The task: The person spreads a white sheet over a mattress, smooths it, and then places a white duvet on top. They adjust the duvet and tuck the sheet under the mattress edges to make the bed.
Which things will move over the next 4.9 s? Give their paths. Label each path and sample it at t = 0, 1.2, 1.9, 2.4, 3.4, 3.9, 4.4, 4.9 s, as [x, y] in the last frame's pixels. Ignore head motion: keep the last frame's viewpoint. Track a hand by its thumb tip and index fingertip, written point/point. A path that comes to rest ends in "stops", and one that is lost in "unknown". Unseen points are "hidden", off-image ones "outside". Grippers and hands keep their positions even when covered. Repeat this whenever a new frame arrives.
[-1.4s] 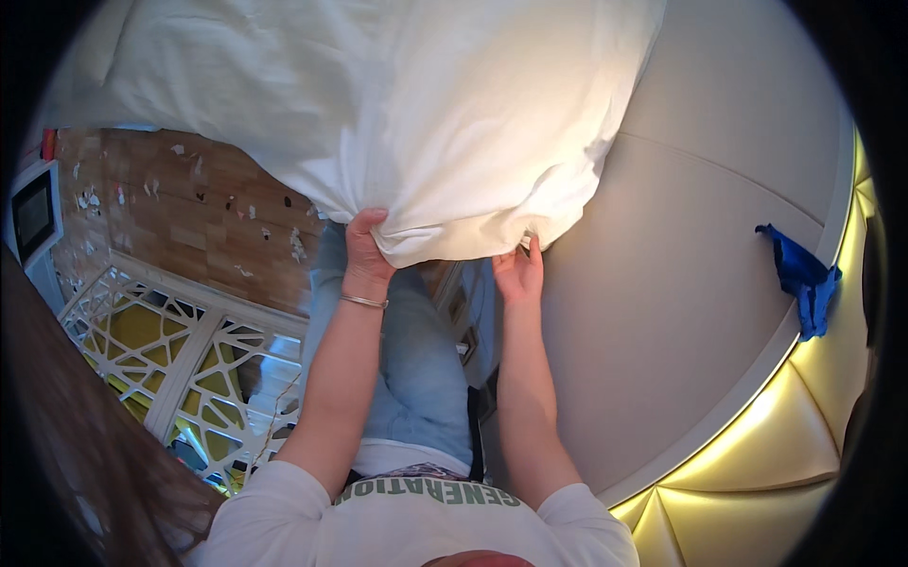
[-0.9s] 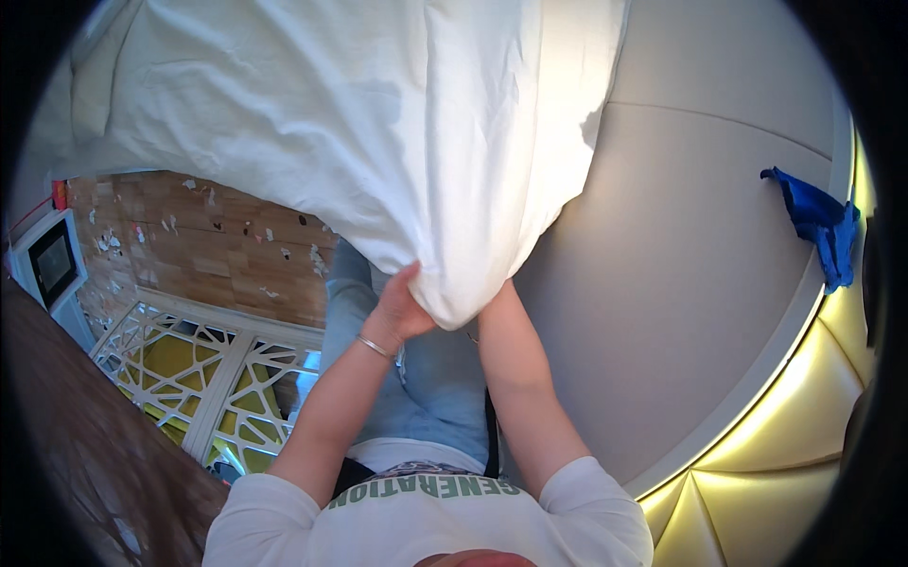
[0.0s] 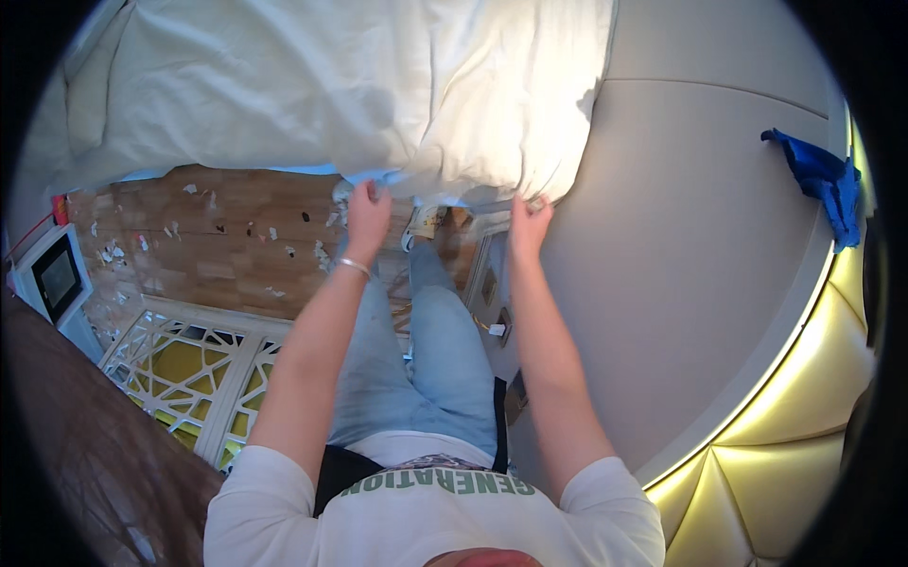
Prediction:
white bed sheet: [355, 78] [387, 39] [380, 33] [341, 56] outside outside outside outside
left hand: [389, 191]/[373, 182] [441, 141]/[425, 136] [483, 86]/[473, 87] [446, 163]/[429, 147] [530, 160]/[524, 163] [618, 138]/[586, 128] [600, 146]/[573, 124] [492, 141]/[500, 126]
right hand: [516, 196]/[537, 196] [558, 155]/[562, 159] [588, 112]/[609, 101] [548, 175]/[564, 165] [457, 191]/[494, 166] [537, 249]/[541, 246] [512, 225]/[532, 227] [533, 178]/[556, 183]

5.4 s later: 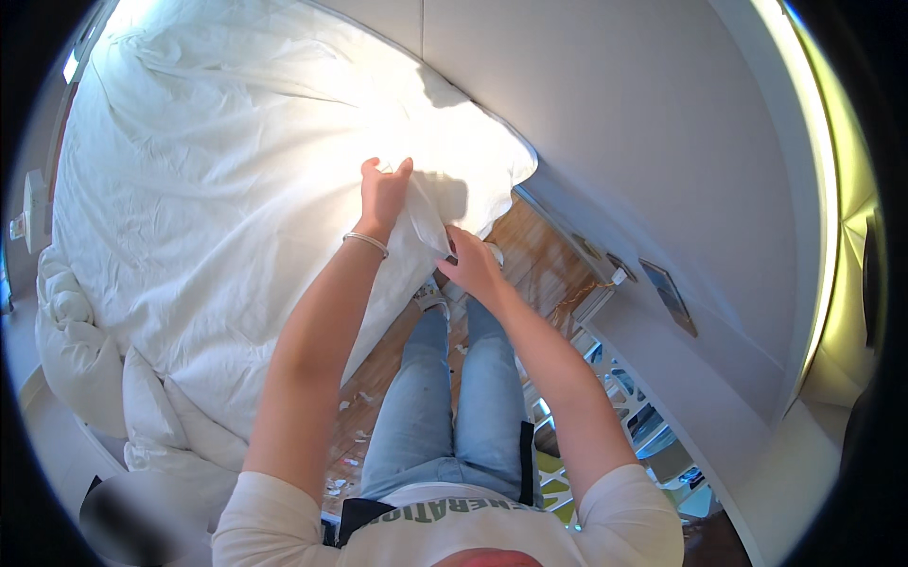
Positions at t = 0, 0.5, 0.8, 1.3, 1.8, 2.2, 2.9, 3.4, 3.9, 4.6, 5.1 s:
white bed sheet: [248, 170] [224, 208] [222, 214] [191, 232] [183, 221] [196, 208] [230, 171] [237, 166] [230, 167] [246, 177] [265, 176]
left hand: [406, 163]/[383, 159] [327, 221]/[326, 222] [345, 204]/[327, 204] [279, 212]/[267, 215] [217, 201]/[237, 186] [285, 225]/[304, 223] [359, 135]/[382, 136] [321, 162]/[331, 159] [375, 121]/[375, 115] [404, 77]/[401, 53] [436, 134]/[441, 121]
right hand: [442, 258]/[447, 240] [433, 288]/[431, 284] [437, 314]/[430, 301] [432, 312]/[417, 296] [350, 295]/[357, 266] [377, 248]/[389, 235] [450, 206]/[453, 205] [519, 161]/[520, 164] [516, 170]/[519, 167] [524, 190]/[535, 181] [512, 184]/[517, 184]

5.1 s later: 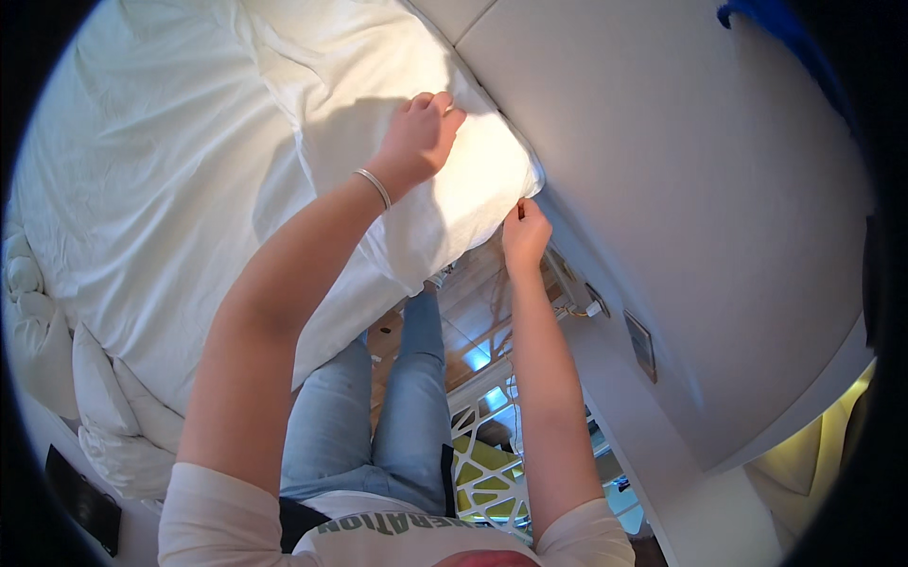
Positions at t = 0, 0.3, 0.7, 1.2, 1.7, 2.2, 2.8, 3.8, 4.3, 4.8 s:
white bed sheet: [234, 149] [238, 155] [243, 169] [247, 180] [235, 205] [231, 197] [221, 161] [214, 151] [214, 144] [226, 147]
left hand: [448, 134]/[457, 119] [444, 141]/[456, 115] [434, 240]/[439, 204] [401, 259]/[371, 228] [398, 252]/[401, 246] [340, 139]/[341, 134] [242, 135]/[219, 135] [305, 20]/[311, 16] outside [386, 17]/[389, 20]
right hand: [514, 202]/[518, 202] [529, 201]/[531, 199] [513, 200]/[511, 199] [547, 199]/[544, 203] [502, 156]/[526, 137] [481, 136]/[500, 112] [400, 52]/[407, 47] [420, 66]/[422, 62] [433, 67]/[439, 59] [478, 117]/[482, 117]

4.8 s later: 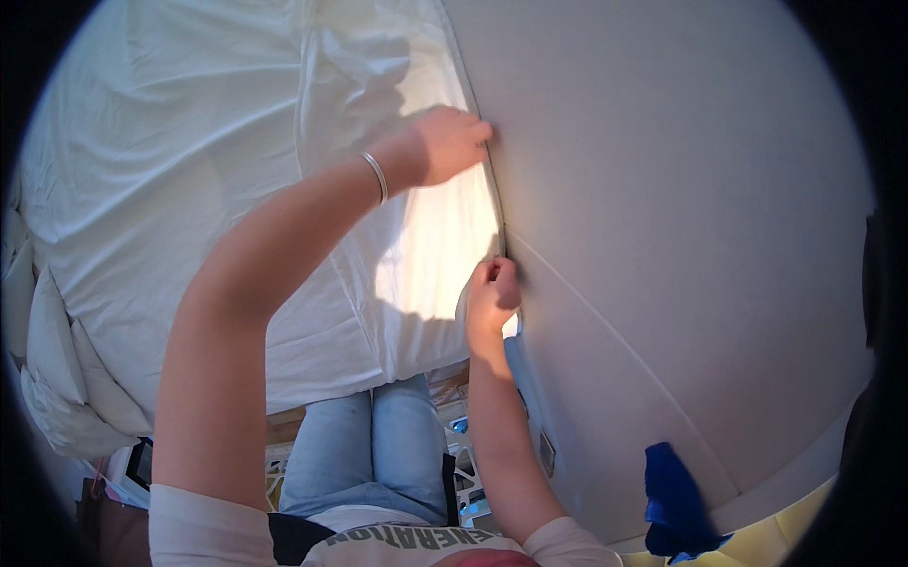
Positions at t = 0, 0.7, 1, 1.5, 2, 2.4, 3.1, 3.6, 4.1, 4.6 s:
white bed sheet: [248, 163] [259, 184] [273, 190] [268, 212] [276, 235] stops
left hand: [465, 152]/[464, 153] [470, 202]/[482, 194] [486, 269]/[497, 261] [496, 276]/[511, 262] [352, 281]/[328, 249] [316, 220]/[293, 195] [233, 367]/[213, 378] [278, 411]/[267, 409] [237, 408]/[229, 402] [185, 403]/[175, 405]
right hand: [492, 265]/[495, 266] [496, 304]/[507, 299] [504, 324]/[505, 324] [516, 318]/[516, 313] [430, 345]/[447, 322] [370, 355]/[358, 321] [326, 353]/[313, 323] [252, 381]/[228, 369] [217, 396]/[194, 389] [201, 393]/[182, 378]

